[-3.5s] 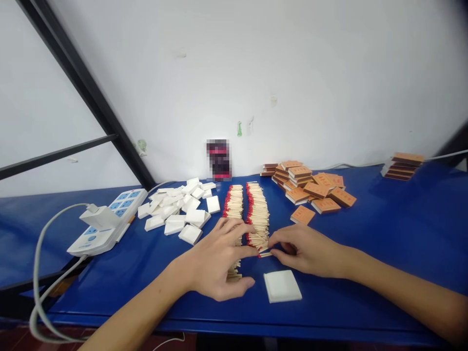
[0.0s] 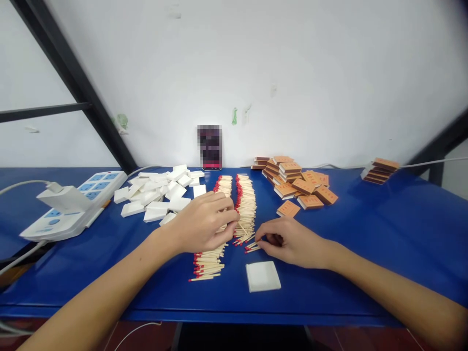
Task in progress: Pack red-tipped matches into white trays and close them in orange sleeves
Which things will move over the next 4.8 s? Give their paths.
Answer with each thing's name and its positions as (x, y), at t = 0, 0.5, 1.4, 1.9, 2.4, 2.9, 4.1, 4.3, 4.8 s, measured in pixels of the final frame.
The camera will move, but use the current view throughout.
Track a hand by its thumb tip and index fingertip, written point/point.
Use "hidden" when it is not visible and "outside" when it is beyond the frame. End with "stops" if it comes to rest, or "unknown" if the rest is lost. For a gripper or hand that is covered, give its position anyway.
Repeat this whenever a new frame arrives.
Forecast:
left hand: (234, 223)/(233, 225) (242, 269)/(234, 262) (238, 254)/(237, 246) (235, 252)/(236, 247) (239, 243)/(239, 245) (236, 245)/(240, 247) (239, 245)/(242, 246) (239, 245)/(242, 246) (239, 245)/(239, 247)
right hand: (262, 244)/(260, 249) (272, 245)/(259, 246) (263, 247)/(261, 251) (263, 239)/(258, 242) (261, 242)/(253, 246) (262, 243)/(247, 243) (265, 243)/(260, 246) (265, 243)/(260, 246) (268, 243)/(265, 247)

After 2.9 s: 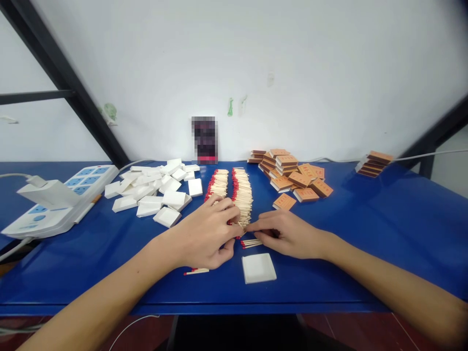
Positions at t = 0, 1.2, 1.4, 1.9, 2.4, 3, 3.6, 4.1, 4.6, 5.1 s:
right hand: (258, 235)/(243, 236) (261, 234)/(256, 238) (261, 235)/(256, 238) (264, 234)/(261, 239) (266, 235)/(266, 240) (259, 235)/(261, 240) (259, 236)/(257, 240) (260, 231)/(254, 235) (260, 232)/(255, 237) (259, 234)/(255, 240)

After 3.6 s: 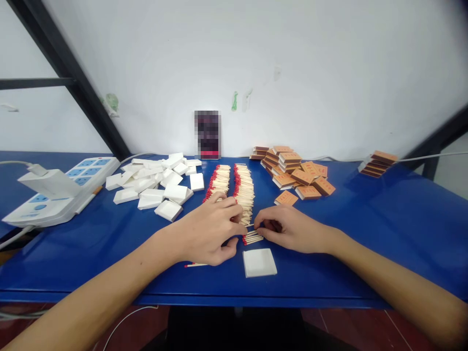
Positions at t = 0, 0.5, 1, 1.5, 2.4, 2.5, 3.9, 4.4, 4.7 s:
left hand: (236, 238)/(240, 239) (236, 236)/(239, 236) (236, 228)/(241, 229) (237, 229)/(239, 231) (243, 225)/(245, 227) (243, 225)/(248, 226) (241, 223)/(238, 226) (241, 217)/(240, 220) (240, 215)/(239, 218)
right hand: (260, 232)/(258, 236) (262, 227)/(255, 231) (261, 228)/(256, 233) (260, 230)/(256, 236) (259, 230)/(248, 230) (260, 228)/(245, 222) (266, 230)/(266, 233) (259, 229)/(256, 232) (259, 230)/(256, 233)

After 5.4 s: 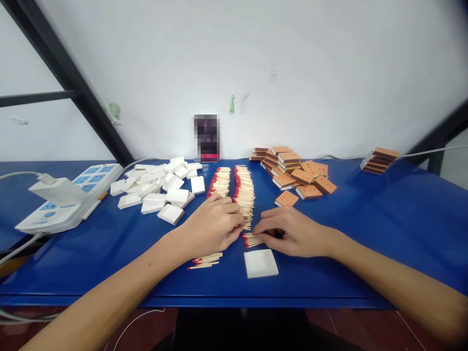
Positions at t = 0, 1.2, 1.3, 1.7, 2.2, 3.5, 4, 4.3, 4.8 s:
right hand: (262, 236)/(255, 243) (262, 235)/(251, 237) (262, 234)/(251, 235) (267, 220)/(253, 216) (263, 230)/(254, 231) (260, 230)/(257, 234) (255, 244)/(257, 234) (255, 244)/(257, 233) (255, 239)/(255, 231)

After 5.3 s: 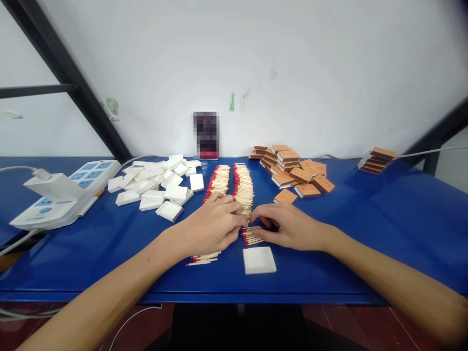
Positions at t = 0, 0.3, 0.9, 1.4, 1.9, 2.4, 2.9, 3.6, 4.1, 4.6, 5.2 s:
small bunch of red-tipped matches: (252, 236) (252, 236) (253, 236) (253, 236) (252, 235) (252, 232) (252, 228) (251, 227) (253, 226) (255, 229) (254, 234)
left hand: (239, 226)/(243, 232) (239, 226)/(242, 233) (239, 226)/(242, 233) (239, 227)/(242, 233) (240, 227)/(242, 233) (243, 231)/(240, 237) (249, 235)/(243, 232) (245, 228)/(241, 227) (245, 227)/(242, 224) (246, 228)/(244, 227) (246, 230)/(243, 232)
right hand: (254, 233)/(254, 229) (253, 231)/(254, 229) (253, 229)/(253, 228) (256, 227)/(253, 227) (256, 238)/(255, 233) (255, 238)/(252, 235) (255, 231)/(256, 233) (257, 231)/(258, 233) (260, 229)/(260, 231) (266, 232)/(267, 234) (264, 237)/(271, 240)

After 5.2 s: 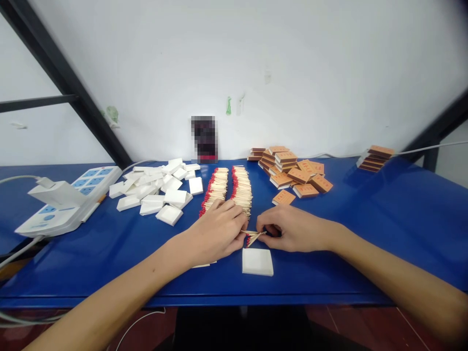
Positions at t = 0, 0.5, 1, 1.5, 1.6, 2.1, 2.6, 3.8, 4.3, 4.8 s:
white matchbox tray: (257, 261) (257, 261) (257, 261) (257, 261) (257, 261) (257, 261) (257, 261) (254, 258) (259, 249) (257, 245)
small bunch of red-tipped matches: (253, 236) (254, 236) (255, 263) (255, 264) (255, 263) (255, 263) (255, 263) (254, 260) (259, 250) (256, 246)
left hand: (245, 233)/(242, 235) (244, 232)/(240, 233) (246, 231)/(243, 233) (246, 232)/(241, 234) (245, 233)/(241, 234) (246, 233)/(244, 232) (247, 233)/(243, 234) (254, 279)/(248, 247) (251, 231)/(242, 228) (245, 227)/(237, 228)
right hand: (263, 239)/(270, 242) (269, 241)/(275, 245) (269, 269)/(269, 265) (258, 273)/(250, 268) (259, 282)/(244, 266) (263, 240)/(264, 242) (267, 235)/(264, 235) (266, 269)/(265, 252) (270, 266)/(266, 250) (266, 257)/(262, 242)

